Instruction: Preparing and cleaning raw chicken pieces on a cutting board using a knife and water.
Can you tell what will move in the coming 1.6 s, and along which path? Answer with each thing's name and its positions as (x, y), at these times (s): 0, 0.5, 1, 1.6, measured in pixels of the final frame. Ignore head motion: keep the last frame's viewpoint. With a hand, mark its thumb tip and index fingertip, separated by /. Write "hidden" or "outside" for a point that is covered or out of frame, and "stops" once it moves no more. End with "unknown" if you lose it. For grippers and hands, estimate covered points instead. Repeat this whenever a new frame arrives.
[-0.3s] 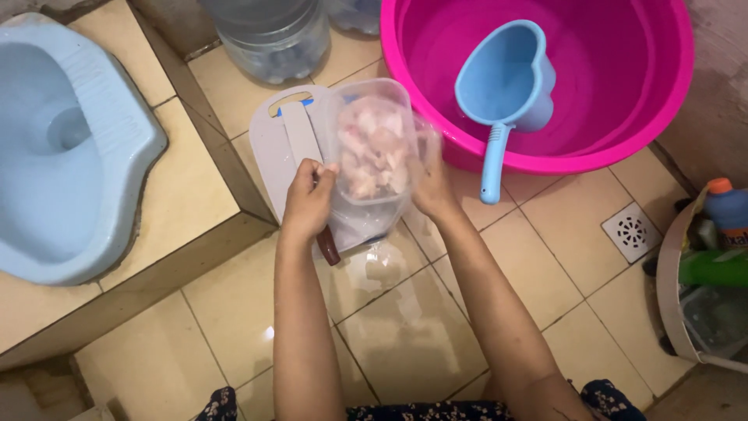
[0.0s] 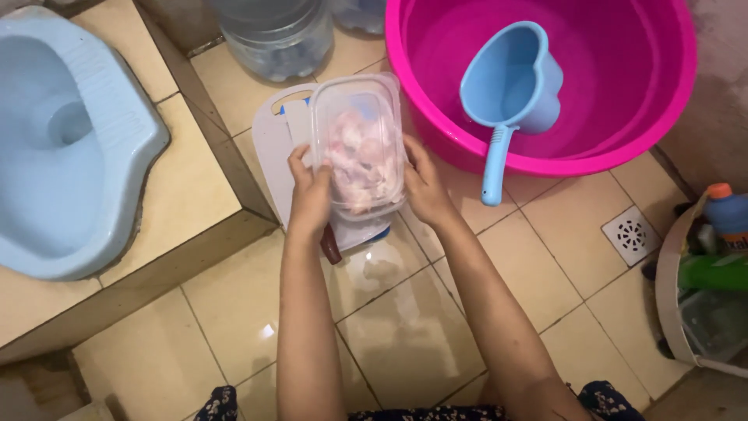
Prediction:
clear plastic container of raw chicken: (359, 147) (359, 152) (347, 143) (254, 140)
knife with brown handle: (312, 178) (312, 178) (312, 178) (328, 179)
left hand: (328, 161)/(316, 151) (334, 173)/(319, 140) (331, 176)/(310, 137) (249, 173)/(217, 156)
right hand: (400, 160)/(396, 134) (409, 151)/(381, 154) (385, 153)/(388, 136) (343, 226)/(337, 201)

